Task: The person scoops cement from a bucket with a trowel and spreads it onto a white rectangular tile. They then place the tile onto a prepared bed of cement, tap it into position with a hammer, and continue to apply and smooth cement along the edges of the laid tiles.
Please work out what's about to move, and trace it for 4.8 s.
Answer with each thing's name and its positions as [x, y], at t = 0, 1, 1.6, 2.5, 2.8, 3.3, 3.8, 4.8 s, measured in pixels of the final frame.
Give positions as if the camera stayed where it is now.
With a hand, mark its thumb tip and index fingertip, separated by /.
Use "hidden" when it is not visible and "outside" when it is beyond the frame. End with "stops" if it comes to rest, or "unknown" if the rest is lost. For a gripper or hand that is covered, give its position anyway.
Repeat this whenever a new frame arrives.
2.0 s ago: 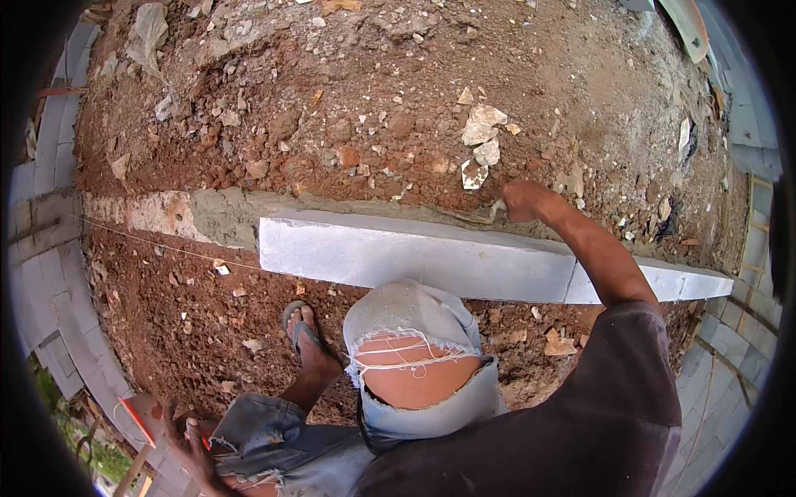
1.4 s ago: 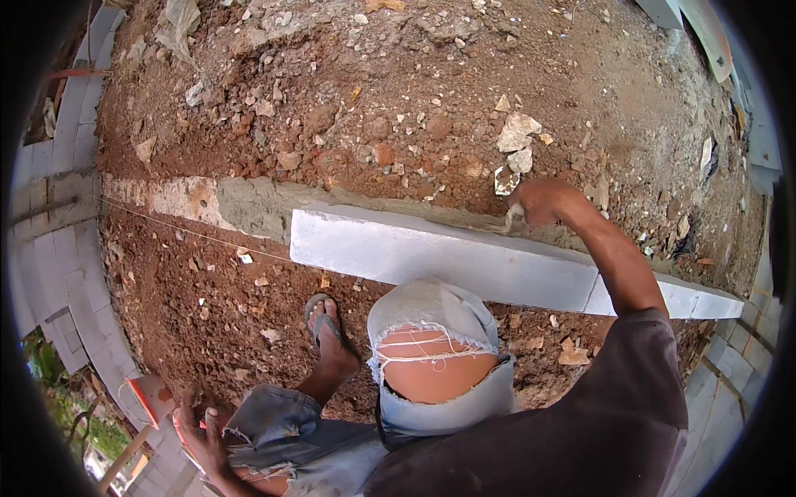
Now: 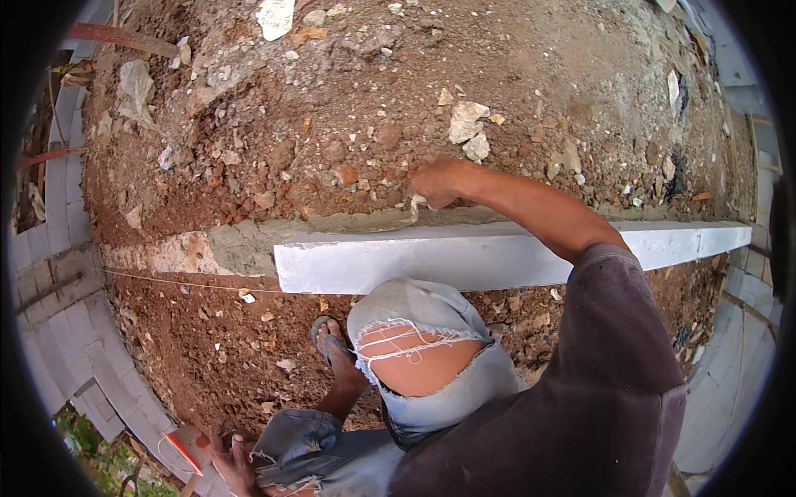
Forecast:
steel trowel with pale handle: [396, 224] [587, 218] [556, 213] [528, 218] [554, 208] [563, 217] [735, 81] outside
left hand: [238, 436]/[222, 422] [237, 423]/[222, 414] [238, 423]/[221, 411] [241, 427]/[222, 414] [238, 425]/[220, 412] [239, 422]/[223, 406] [234, 412]/[222, 395] [249, 423]/[227, 400]
right hand: [439, 199]/[428, 196] [619, 212]/[609, 206] [588, 205]/[581, 197] [564, 207]/[555, 202] [583, 202]/[576, 195] [604, 208]/[595, 200] [706, 118]/[704, 112] [415, 16]/[422, 22]

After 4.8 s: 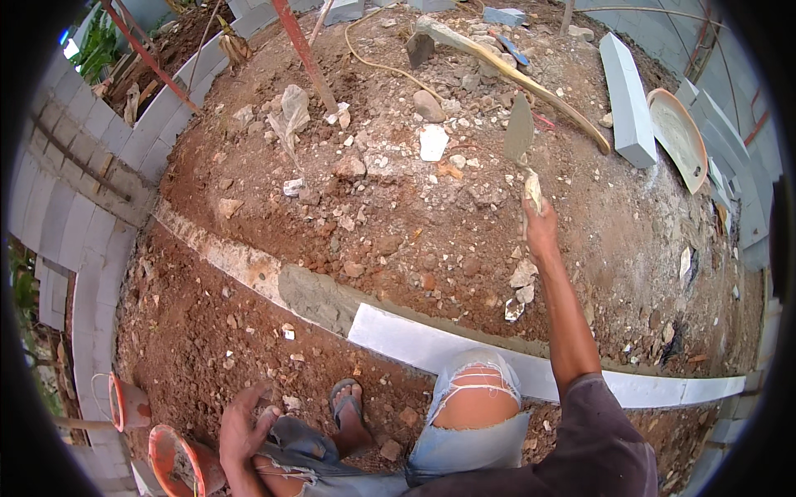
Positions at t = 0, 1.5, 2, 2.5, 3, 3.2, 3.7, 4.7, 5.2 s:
steel trowel with pale handle: [521, 147] [367, 216] [474, 129] [443, 199] [224, 316] [164, 348] [149, 438] [163, 449] [199, 337]
orange cement bucket with yellow handle and green grip: [187, 465] [187, 465] [187, 465] [179, 467] [166, 459] [170, 465] [163, 466] [153, 448] [176, 453]
left hand: [276, 415]/[265, 388] [203, 480]/[175, 458] outside [194, 494]/outside [164, 484]/[161, 482] outside/[179, 496] [176, 491]/[175, 493] [159, 476]/[164, 476] [174, 496]/outside
right hand: [529, 197]/[529, 201] [395, 236]/[394, 225] [478, 153]/[477, 146] [473, 236]/[473, 221] [237, 328]/[243, 310] [172, 344]/[165, 333] [144, 414]/[140, 413] [169, 444]/[178, 441] [209, 348]/[220, 346]

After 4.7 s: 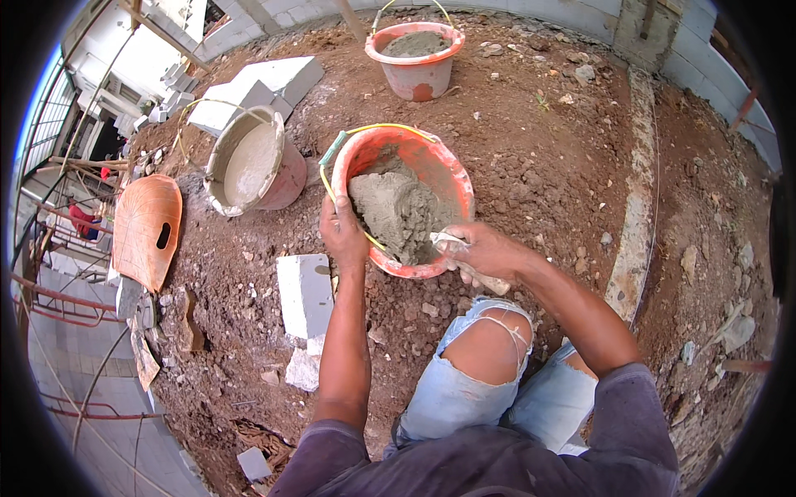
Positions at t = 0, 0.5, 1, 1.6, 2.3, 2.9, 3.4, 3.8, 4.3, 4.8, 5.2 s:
steel trowel with pale handle: [410, 224] [606, 310] [640, 318] [607, 303] [588, 241] [426, 194] [418, 249] [420, 242] [635, 293] [664, 260] [482, 229]
orange cement bucket with yellow handle and green grip: [402, 201] [415, 216] [415, 215] [410, 219] [379, 227] [408, 238] [388, 242] [400, 217] [404, 225] [410, 232] [392, 252]
left hand: [339, 199]/[341, 196] [301, 199]/[298, 194] [306, 191]/[306, 186] [304, 196]/[306, 193] [286, 218]/[294, 214] [356, 228]/[353, 213] [351, 232]/[349, 217] [332, 206]/[338, 199] [300, 208]/[306, 201] [313, 212]/[316, 203] [346, 234]/[343, 219]
right hand: [434, 252]/[443, 261] [600, 343]/[595, 343] [629, 341]/[636, 339] [592, 309]/[593, 311] [581, 278]/[598, 272] [451, 199]/[452, 195] [442, 263]/[442, 247] [449, 278]/[448, 275] [627, 329]/[628, 321] [648, 288]/[658, 282] [523, 269]/[518, 248]

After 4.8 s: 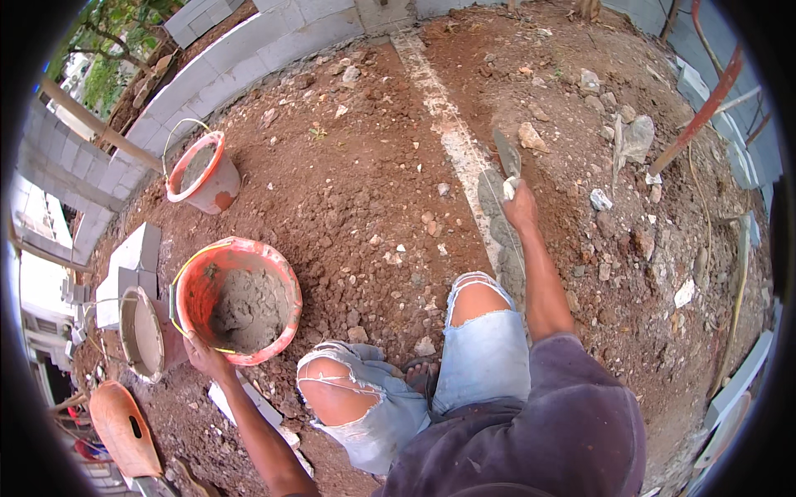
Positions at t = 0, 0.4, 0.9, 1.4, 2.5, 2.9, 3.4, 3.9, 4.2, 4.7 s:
steel trowel with pale handle: [509, 165] [300, 264] [273, 326] [268, 286] [415, 170] [280, 282] [283, 322] [312, 298] [476, 224] [522, 184]
orange cement bucket with yellow handle and green grip: [238, 302] [248, 308] [251, 303] [250, 287] [250, 288] [263, 292] [259, 297] [241, 292] [232, 295] [227, 296]
left hand: [191, 327]/[194, 319] [214, 330]/[210, 320] [217, 321]/[214, 312] [202, 317]/[211, 311] [201, 314]/[207, 307] [223, 322]/[218, 311] [210, 334]/[210, 325] [188, 324]/[188, 319] [181, 326]/[183, 321] [177, 320]/[176, 316]
right hand: [511, 199]/[519, 187] [350, 273]/[338, 259] [294, 343]/[286, 328] [307, 313]/[301, 296] [441, 221]/[438, 196] [303, 275]/[295, 269] [309, 351]/[314, 341] [339, 322]/[338, 319] [482, 268]/[481, 261] [515, 207]/[517, 203]

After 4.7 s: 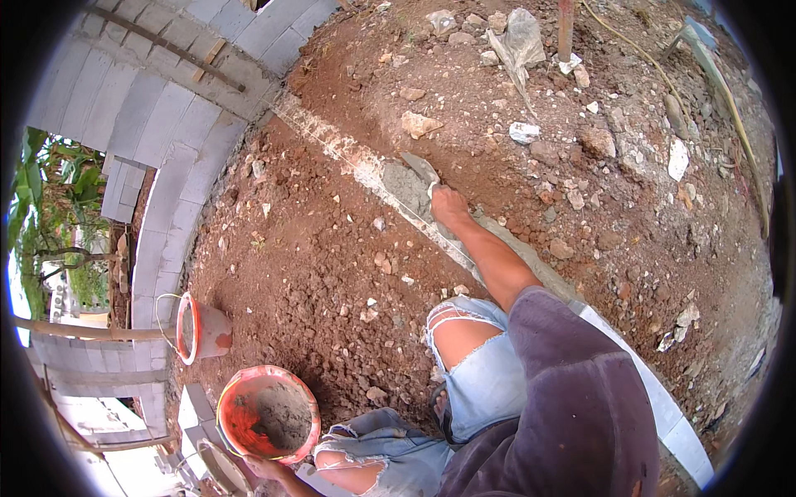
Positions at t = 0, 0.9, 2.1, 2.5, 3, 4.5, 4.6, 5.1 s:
steel trowel with pale handle: [425, 175] [486, 243] [366, 280] [267, 371] [297, 407] [547, 264] [542, 240] [561, 275]
left hand: [241, 454]/[241, 451] [245, 465]/[244, 461] [243, 444]/[244, 437] [268, 447]/[260, 442] [265, 447]/[260, 440] [240, 452]/[249, 449] stops
right hand: [432, 201]/[434, 194] [495, 240]/[496, 251] [414, 300]/[406, 283] [299, 370]/[295, 363] [313, 394]/[307, 393] [561, 313]/[565, 293] [563, 294]/[565, 276] [584, 266]/[586, 263]

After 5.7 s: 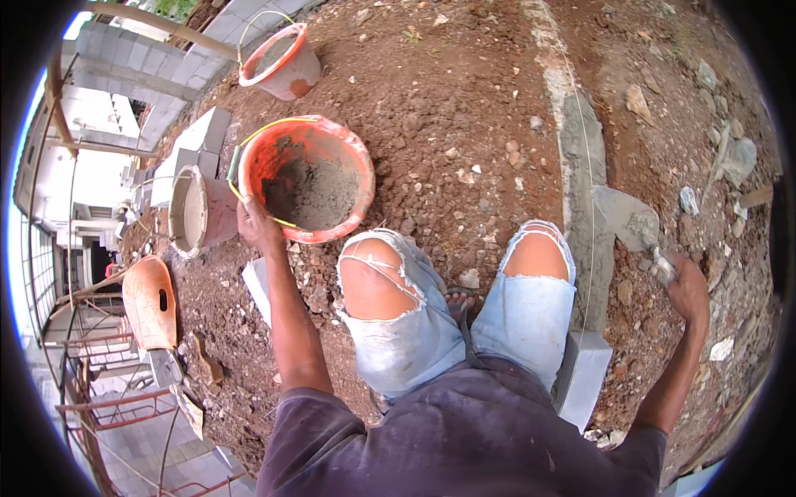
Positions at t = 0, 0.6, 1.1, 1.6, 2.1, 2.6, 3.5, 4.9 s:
steel trowel with pale handle: [637, 227] [333, 239] [341, 211] [629, 238] [622, 258] [615, 314] [608, 299] [527, 143]
orange cement bucket with yellow handle and green grip: [306, 180] [317, 210] [312, 197] [301, 192] [293, 192] [295, 189] [289, 194] [311, 186]
left hand: [245, 200]/[256, 199] [281, 242]/[282, 230] [256, 226]/[267, 228] [238, 216]/[251, 220] [234, 217]/[241, 216] [234, 214]/[246, 221] [231, 219]/[233, 216] [258, 203]/[266, 203]
right hand: [645, 268]/[648, 256] [353, 254]/[362, 250] [378, 241]/[388, 237] [609, 297]/[621, 281] [625, 277]/[617, 282] [630, 328]/[630, 330] [631, 321]/[634, 318] [558, 217]/[560, 187]

